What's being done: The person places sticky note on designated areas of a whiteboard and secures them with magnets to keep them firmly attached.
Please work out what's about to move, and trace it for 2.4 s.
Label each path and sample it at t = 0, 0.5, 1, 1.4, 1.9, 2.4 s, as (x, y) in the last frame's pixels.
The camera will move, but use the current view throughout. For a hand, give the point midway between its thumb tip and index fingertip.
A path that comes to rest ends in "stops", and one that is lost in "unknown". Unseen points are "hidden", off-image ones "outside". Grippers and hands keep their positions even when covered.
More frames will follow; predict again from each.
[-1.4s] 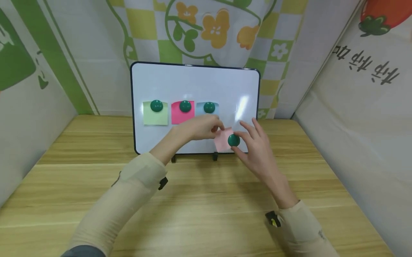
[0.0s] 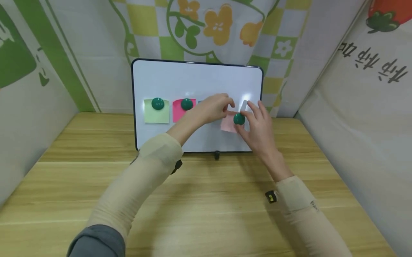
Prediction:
round green magnet: (239, 119) (241, 113) (238, 109) (237, 109) stops
left hand: (225, 112) (229, 108) (229, 105) (227, 103) stops
right hand: (233, 120) (235, 114) (232, 110) (231, 108) stops

